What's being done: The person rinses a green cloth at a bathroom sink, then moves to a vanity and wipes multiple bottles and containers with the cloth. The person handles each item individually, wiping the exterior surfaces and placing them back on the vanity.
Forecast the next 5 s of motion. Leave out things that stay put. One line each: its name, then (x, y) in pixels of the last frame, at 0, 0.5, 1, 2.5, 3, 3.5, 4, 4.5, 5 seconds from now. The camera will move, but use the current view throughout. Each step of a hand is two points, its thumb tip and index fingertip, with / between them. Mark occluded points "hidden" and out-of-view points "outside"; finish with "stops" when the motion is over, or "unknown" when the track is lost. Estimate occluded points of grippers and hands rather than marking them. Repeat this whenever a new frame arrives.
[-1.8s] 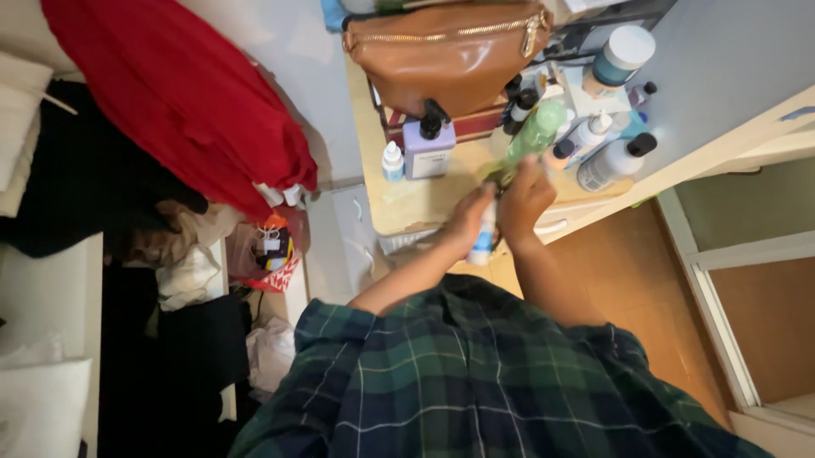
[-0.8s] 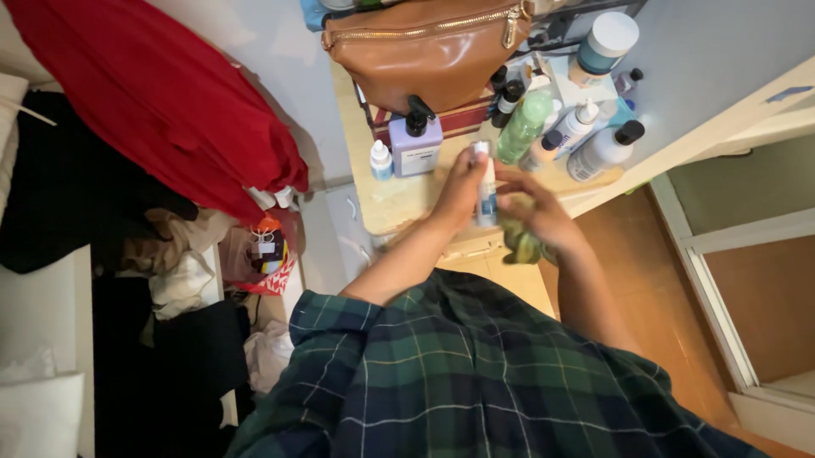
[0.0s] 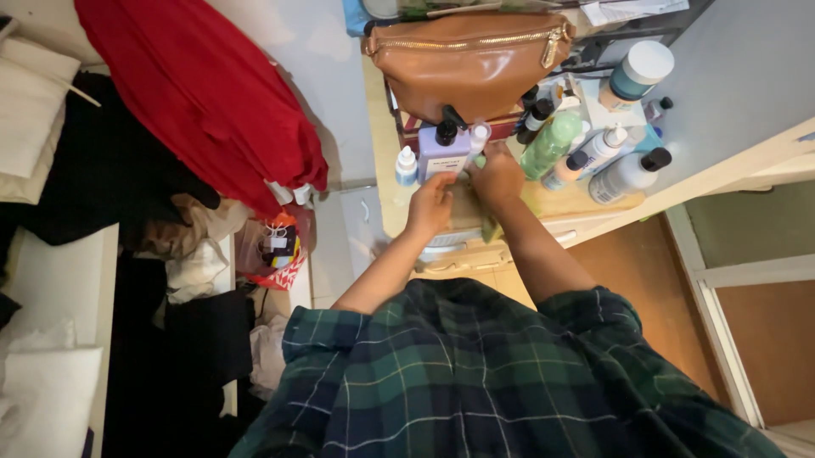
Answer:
green cloth: (490, 225) (505, 225) (552, 230) (465, 258) (491, 251) (459, 236) (475, 234) (599, 237) (539, 255)
green bottle with mint cap: (550, 145) (550, 145) (557, 137) (482, 181) (435, 196) (433, 198) (422, 188) (399, 184) (399, 184)
small peach bottle with navy cap: (567, 170) (567, 170) (567, 170) (567, 170) (567, 170) (567, 170) (567, 170) (586, 182) (532, 252)
left hand: (449, 193)/(455, 173) (490, 187)/(492, 169) (560, 163)/(543, 117) (503, 192)/(470, 157) (441, 175)/(432, 157) (448, 219)/(407, 176) (437, 212)/(410, 194) (587, 204)/(574, 171) (542, 262)/(549, 230)
right hand: (467, 166)/(481, 150) (500, 172)/(505, 160) (577, 171)/(572, 180) (503, 176)/(491, 176) (488, 211)/(479, 212) (444, 217)/(442, 195) (466, 198)/(479, 181) (648, 200)/(650, 199) (539, 211)/(547, 219)

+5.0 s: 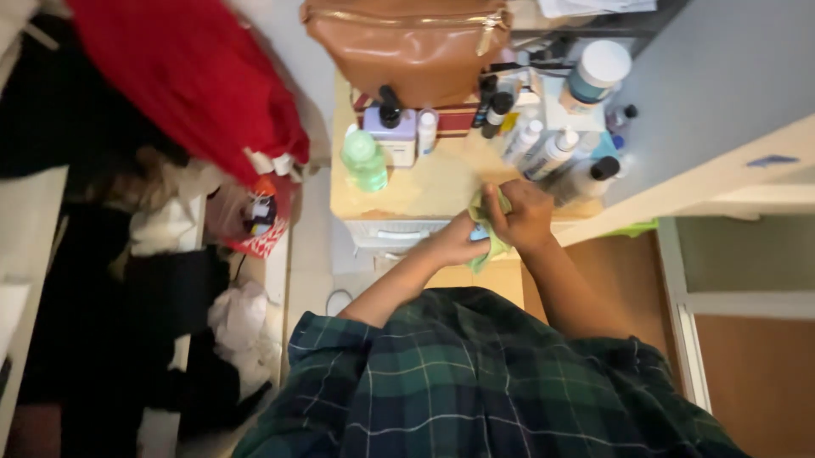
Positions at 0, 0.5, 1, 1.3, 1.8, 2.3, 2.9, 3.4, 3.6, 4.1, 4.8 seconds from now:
green cloth: (483, 232) (443, 211) (441, 221) (441, 233) (439, 206) (414, 217) (447, 180) (465, 192) (472, 202) (436, 156) (444, 131)
small peach bottle with navy cap: (480, 230) (435, 225) (417, 182) (409, 243) (409, 182) (394, 178) (379, 155) stops
dark bottle with white label: (495, 114) (495, 114) (495, 114) (495, 114) (495, 114) (495, 114) (490, 100) (462, 150) (451, 169) (447, 190) (457, 179)
left hand: (490, 242)/(501, 212) (456, 230)/(451, 195) (431, 205)/(415, 181) (420, 229)/(404, 219) (426, 200)/(400, 172) (396, 206)/(375, 185) (382, 178)/(339, 167) (434, 181)/(427, 149) (459, 186)/(454, 166) (461, 197)/(443, 195) (460, 158)/(440, 140)
right hand: (486, 187)/(494, 197) (439, 177)/(445, 176) (449, 181)/(463, 169) (415, 214)/(431, 170) (445, 170)/(459, 166) (394, 188)/(406, 168) (451, 129)/(478, 101) (458, 147)/(465, 128) (462, 151)/(454, 129) (446, 141)/(450, 153) (456, 135)/(459, 147)

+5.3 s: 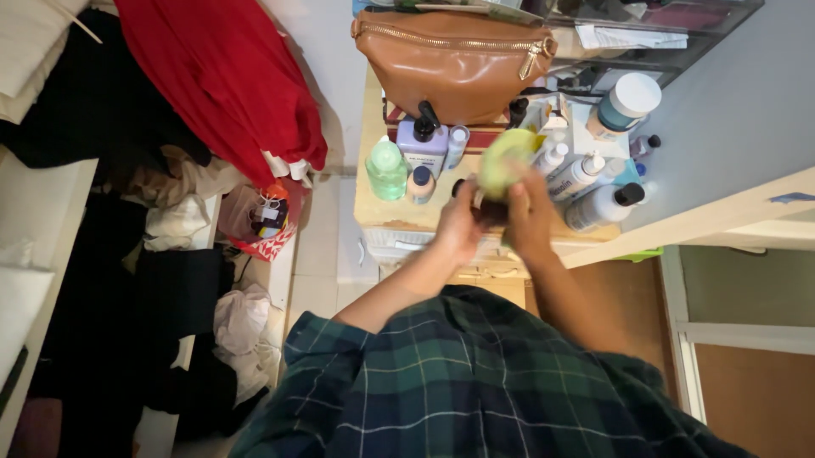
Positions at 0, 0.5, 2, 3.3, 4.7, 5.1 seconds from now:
green cloth: (506, 163) (507, 238) (494, 176) (504, 228) (528, 252) (524, 261)
dark bottle with white label: (481, 204) (479, 184) (448, 174) stops
slim black tube: (516, 113) (516, 113) (498, 144) (488, 217) (453, 271) (453, 261)
left hand: (471, 174)/(473, 189) (452, 182)/(470, 185) (456, 212)/(461, 202) (500, 230)/(482, 217) (462, 276)/(465, 256) (454, 263)/(463, 258)
right hand: (537, 178)/(527, 185) (508, 201)/(510, 203) (512, 134)/(527, 139) (501, 194)/(507, 200) (521, 220)/(523, 228) (519, 225)/(520, 229)

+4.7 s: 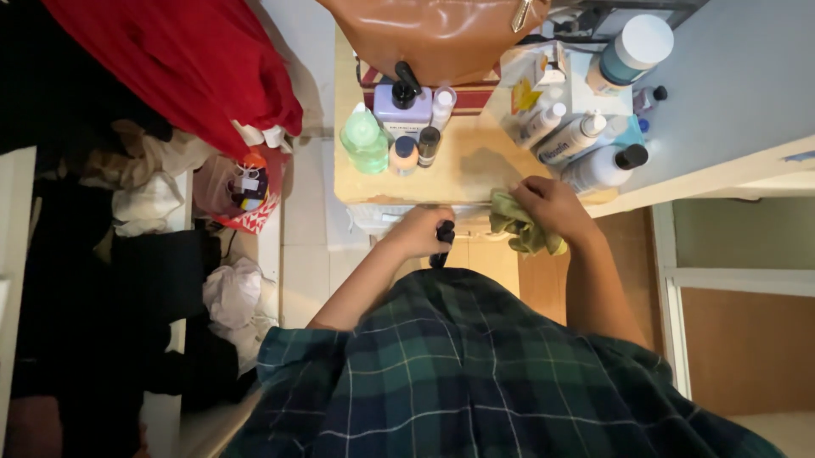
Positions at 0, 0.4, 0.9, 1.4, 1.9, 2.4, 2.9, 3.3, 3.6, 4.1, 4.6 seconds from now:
green cloth: (520, 221) (513, 221) (516, 194) (517, 180) (522, 178) (521, 144) (509, 211) (491, 162) (495, 202) (536, 215) (527, 201)
slim black tube: (442, 242) (441, 230) (449, 233) (448, 237) (428, 259) hidden hidden hidden hidden hidden hidden
small white bottle with bright blue label: (541, 125) (541, 125) (541, 125) (541, 125) (541, 125) (548, 123) (491, 174) (481, 192) (456, 183) (474, 183) (474, 182)
left hand: (451, 247)/(454, 226) (443, 233)/(452, 226) (450, 237)/(457, 227) (446, 244)/(452, 233) (459, 223)/(460, 219) (477, 207)/(481, 202) (485, 201)/(486, 177) (502, 212)/(494, 189) (454, 167)/(477, 183) (484, 183)/(479, 173) (482, 176)/(477, 172)
right hand: (511, 188)/(513, 195) (509, 193)/(510, 196) (522, 180)/(526, 183) (527, 181)/(529, 182) (539, 172)/(543, 169) (542, 127)/(560, 116) (538, 156)/(535, 137) (478, 157)/(503, 124) (524, 132)/(514, 132) (545, 143)/(536, 148) (529, 150)/(525, 150)

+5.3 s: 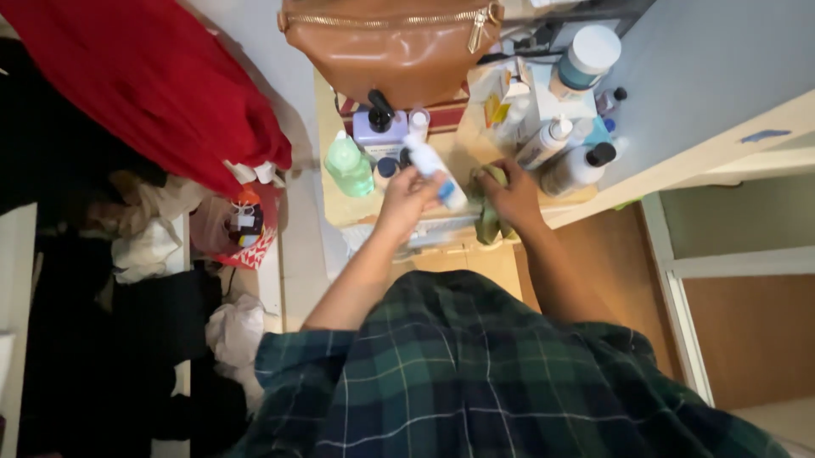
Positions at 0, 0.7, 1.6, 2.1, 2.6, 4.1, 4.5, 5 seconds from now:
green cloth: (490, 210) (463, 187) (463, 187) (463, 187) (466, 183) (440, 193) stops
small white bottle with bright blue label: (434, 173) (456, 200) (425, 178) (438, 195) (424, 187) (431, 192) (410, 181) (397, 195)
slim cream bottle with clear cap: (511, 122) hidden (479, 166) (471, 188) (442, 173) (450, 189) (451, 132) (435, 114)
left hand: (452, 187)/(446, 179) (467, 197)/(462, 197) (451, 175)/(449, 174) (465, 203)/(461, 188) (459, 174)/(448, 171) (464, 193)/(460, 184) (435, 176)/(431, 177) (382, 169)/(417, 202)
right hand: (478, 175)/(488, 171) (495, 140)/(514, 106) (497, 170)/(503, 140) (474, 176)/(470, 136) (486, 160)/(487, 156) (469, 148)/(468, 136) (452, 129)/(467, 104) (425, 121)/(450, 96)

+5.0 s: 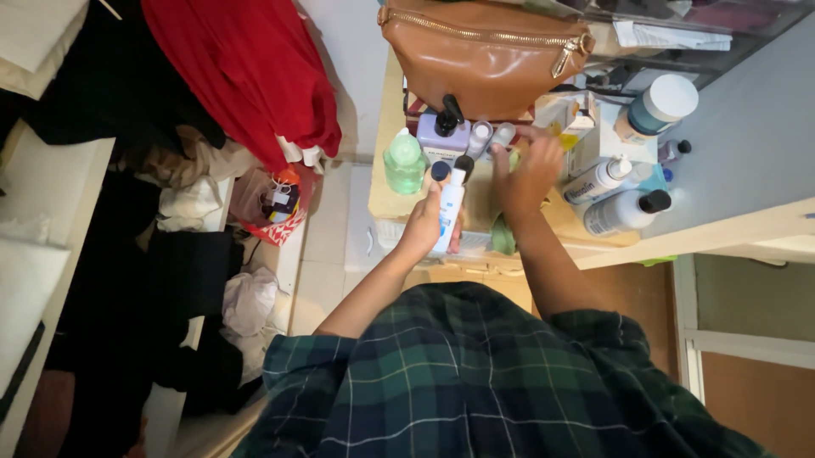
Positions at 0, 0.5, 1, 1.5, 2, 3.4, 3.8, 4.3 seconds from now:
slim lavender-white spray bottle with teal label: (478, 139) (501, 147) (527, 180) (547, 165) (498, 150) (484, 137) (482, 144) (482, 144)
small white bottle with bright blue label: (447, 211) (450, 207) (463, 190) (451, 163) (458, 175) (458, 187) stops
slim cream bottle with clear cap: (498, 141) (498, 141) (498, 141) (498, 141) hidden (501, 147) (498, 158) (494, 150)
left hand: (439, 184)/(466, 222) (444, 182)/(467, 208) (461, 186)/(469, 173) (458, 175)/(452, 152) (468, 192)/(463, 161) (463, 190)/(461, 175) stops
right hand: (487, 146)/(517, 127) (511, 141)/(528, 128) (553, 155)/(560, 156) (569, 155)/(569, 156) (500, 138)/(518, 127) (475, 147)/(494, 123) (490, 168)/(507, 128) (489, 160)/(515, 132)

